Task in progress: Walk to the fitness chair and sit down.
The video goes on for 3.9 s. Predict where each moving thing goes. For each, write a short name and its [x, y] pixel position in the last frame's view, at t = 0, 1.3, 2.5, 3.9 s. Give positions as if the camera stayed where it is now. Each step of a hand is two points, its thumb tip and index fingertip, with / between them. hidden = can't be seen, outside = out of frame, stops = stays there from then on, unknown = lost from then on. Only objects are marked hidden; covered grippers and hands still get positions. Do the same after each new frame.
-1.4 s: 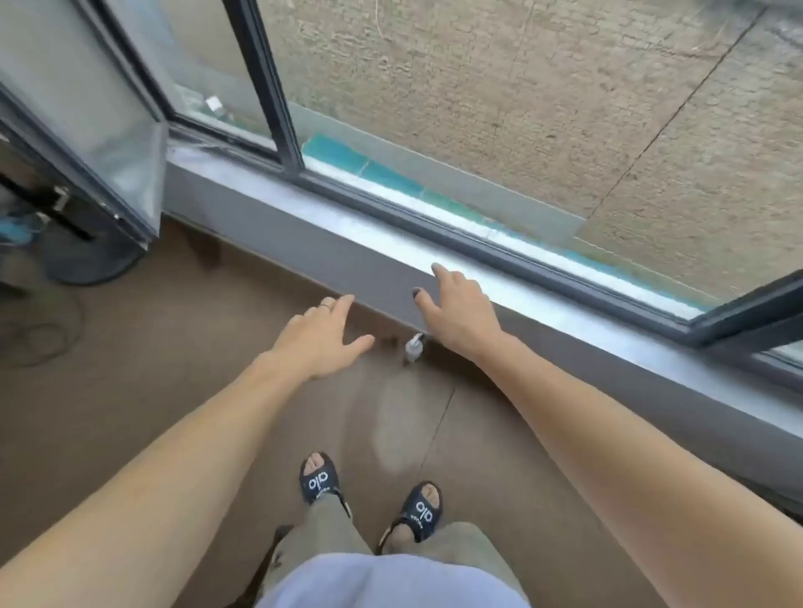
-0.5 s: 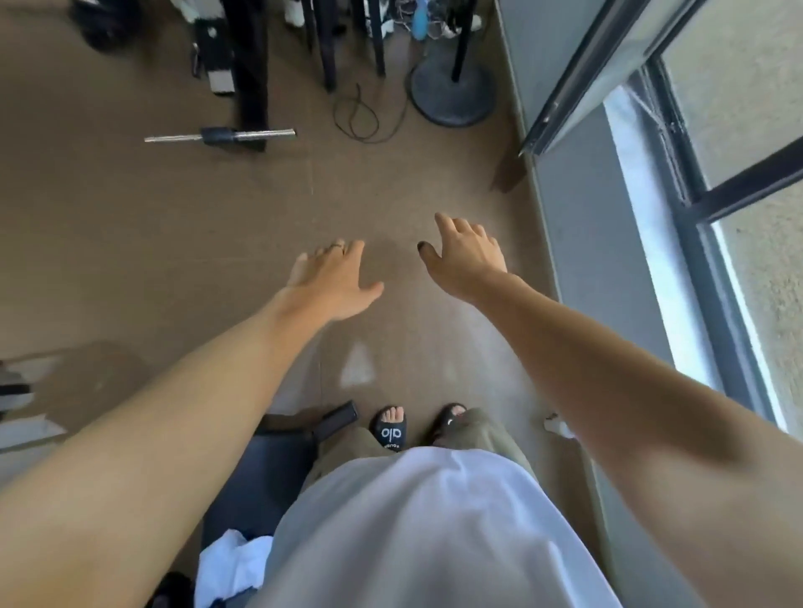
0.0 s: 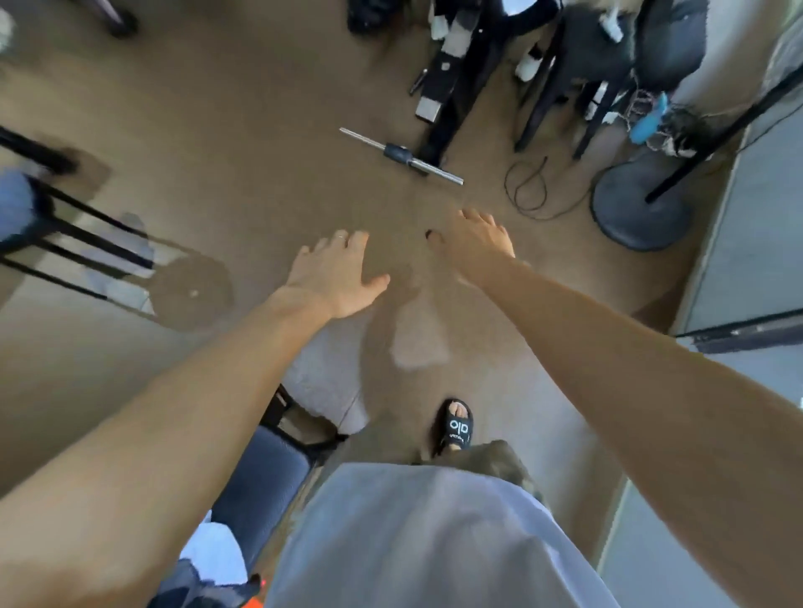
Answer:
left hand: [388, 272]/[364, 232] outside outside outside
right hand: [436, 232]/[449, 223] outside outside outside

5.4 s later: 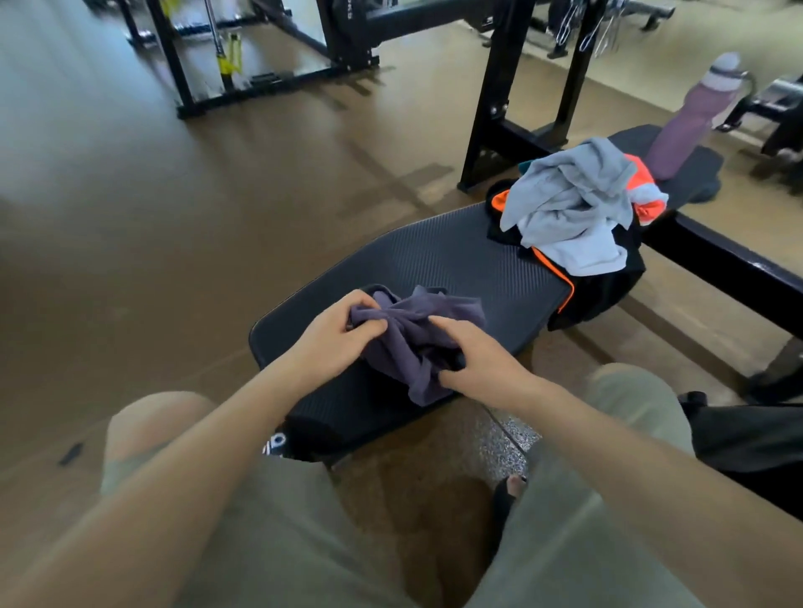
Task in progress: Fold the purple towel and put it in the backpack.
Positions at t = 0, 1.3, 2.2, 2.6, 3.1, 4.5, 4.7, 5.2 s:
purple towel: [414, 338] [425, 312] [432, 312] [438, 286] [438, 273] [402, 315] [395, 310] [405, 293]
left hand: [384, 318]/[387, 317] [397, 264]/[399, 257] [419, 260]/[408, 260] [446, 294]/[447, 285] [453, 279]/[451, 285] [409, 224]/[410, 223] [398, 224]/[401, 222] [410, 209]/[405, 216]
right hand: [432, 375]/[425, 321] [444, 279]/[429, 255] [433, 261]/[435, 254] [461, 234]/[452, 225] [474, 223]/[464, 212] [425, 246]/[418, 241] [416, 235]/[415, 229] [473, 208]/[454, 209]

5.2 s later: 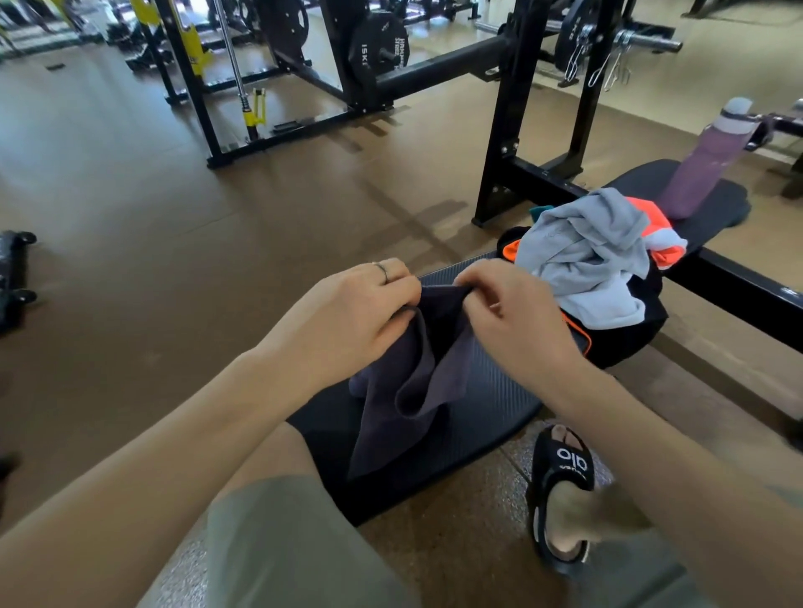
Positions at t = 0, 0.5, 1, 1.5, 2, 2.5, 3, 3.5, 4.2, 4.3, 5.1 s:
purple towel: [412, 370] [449, 352] [435, 346] [437, 366] [450, 364] [462, 356] [469, 310] [485, 313] [466, 297] [463, 292] [456, 293]
left hand: [410, 304]/[407, 307] [409, 290]/[401, 296] [413, 274]/[417, 277] [439, 285]/[432, 261] [453, 287]/[441, 275] [453, 308]/[448, 295] [412, 317]/[415, 308] [377, 330]/[361, 335] [354, 291]/[326, 297] [351, 279]/[324, 279] [329, 251]/[320, 241]
right hand: [473, 294]/[455, 296] [538, 310]/[521, 316] [498, 332]/[479, 301] [455, 294]/[438, 277] [468, 284]/[459, 270] [486, 246]/[478, 250] [577, 177]/[565, 181] [607, 192]/[596, 186] [639, 205]/[615, 194] [642, 207]/[618, 196] [627, 217]/[612, 213]

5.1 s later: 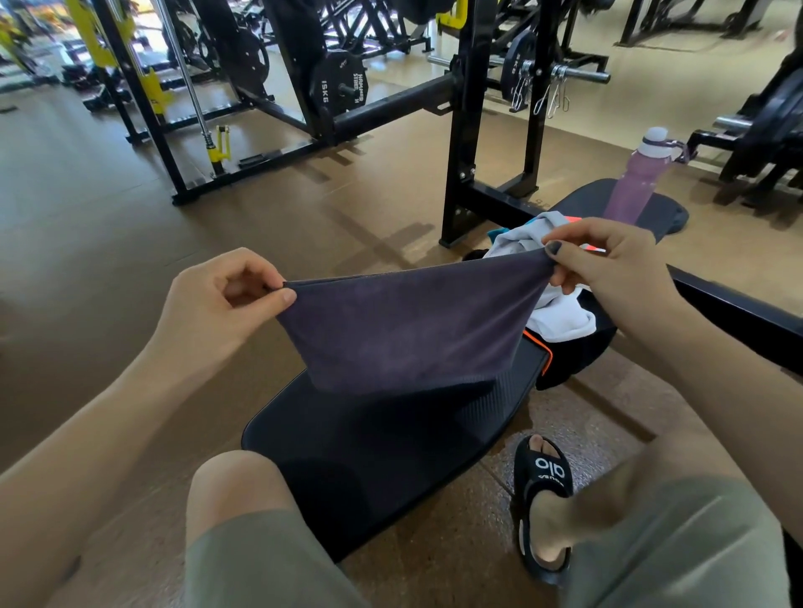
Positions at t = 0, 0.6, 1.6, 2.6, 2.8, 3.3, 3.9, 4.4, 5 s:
purple towel: [414, 326] [415, 314] [379, 380] [392, 335] [397, 355] [379, 258] [416, 397] stops
left hand: [292, 297]/[283, 289] [276, 281]/[301, 283] [399, 312]/[405, 317] [322, 301]/[331, 301] [317, 298]/[329, 290] [321, 257]/[328, 249] [420, 490]/[423, 469] [368, 354]/[366, 347] [384, 342]/[379, 328]
right hand: [559, 247]/[546, 245] [545, 241]/[537, 234] [438, 325]/[414, 308] [446, 292]/[440, 264] [449, 280]/[436, 247] [441, 232]/[435, 228] [500, 467]/[483, 451] [431, 429]/[427, 420] [435, 432]/[435, 404]

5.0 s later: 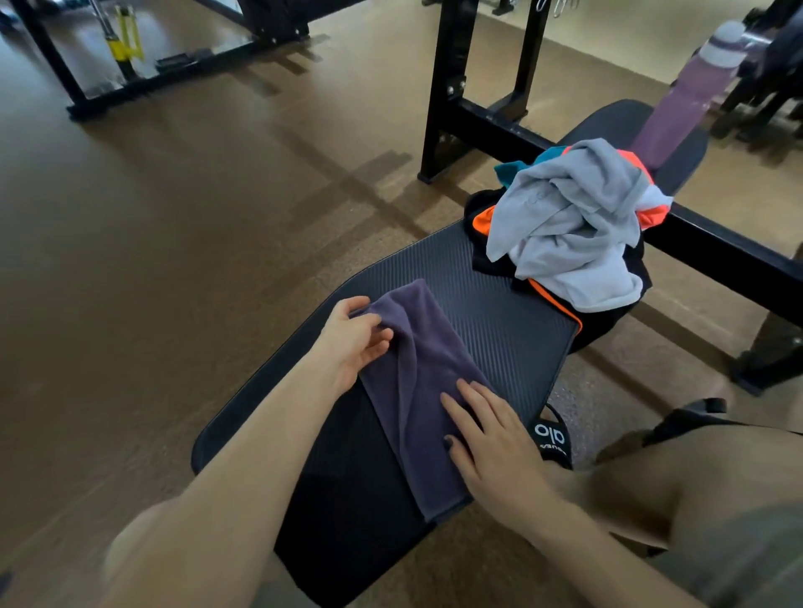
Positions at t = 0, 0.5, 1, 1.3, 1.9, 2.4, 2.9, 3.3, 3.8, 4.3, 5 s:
purple towel: [424, 389] [418, 387] [415, 385] [417, 386] [419, 388] [416, 388] [415, 388] [427, 396] [433, 397] stops
left hand: [378, 319]/[369, 300] [371, 307]/[369, 296] [344, 324]/[339, 302] [344, 312]/[344, 298] [351, 327]/[349, 312] [319, 319]/[332, 313] [345, 333]/[344, 316] [341, 321]/[322, 310] [345, 320]/[349, 313] [363, 314]/[364, 309] [357, 309]/[356, 308]
right hand: [451, 436]/[447, 397] [450, 436]/[446, 395] [451, 437]/[445, 391] [450, 435]/[444, 389] [450, 437]/[447, 394] [450, 438]/[445, 395] [450, 441]/[446, 396] [432, 319]/[424, 296] [415, 280]/[414, 287] [426, 276]/[425, 290] [416, 285]/[430, 289]

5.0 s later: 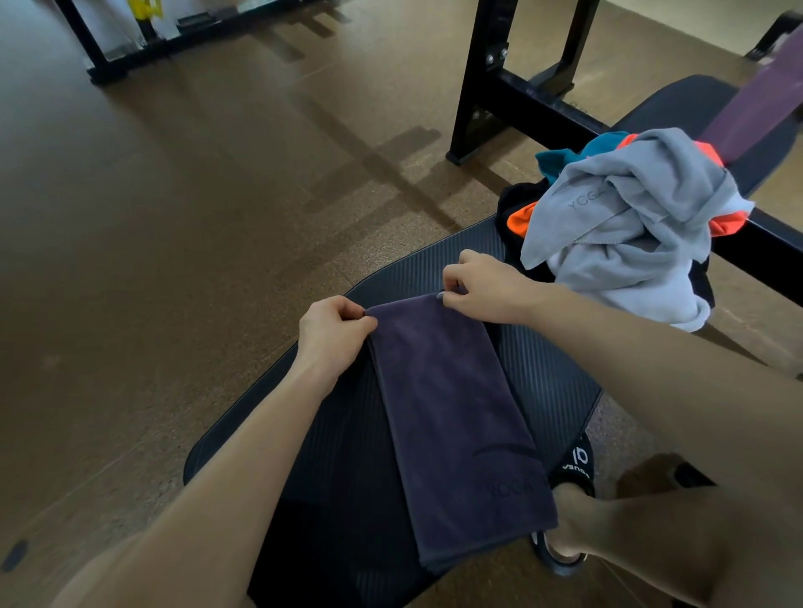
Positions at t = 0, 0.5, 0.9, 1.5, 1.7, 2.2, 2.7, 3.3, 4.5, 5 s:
purple towel: [454, 420] [438, 406] [423, 398] [429, 395] [430, 395] [430, 395] [434, 414] [430, 418] [433, 422] [431, 413]
left hand: [370, 318]/[369, 316] [352, 324]/[353, 307] [347, 314]/[348, 302] [346, 310]/[346, 301] [347, 312]/[347, 301] [349, 315]/[343, 302] [410, 363]/[396, 327] [444, 587]/[427, 531] [381, 478]/[388, 456] [416, 519]/[417, 489]
right hand: [438, 293]/[453, 298] [442, 321]/[448, 281] [426, 506]/[414, 454] [404, 536]/[411, 539] [403, 534]/[412, 528] [390, 544]/[401, 515] [463, 482]/[465, 413] [503, 517]/[472, 458] [497, 434]/[520, 438] [510, 499]/[490, 470]

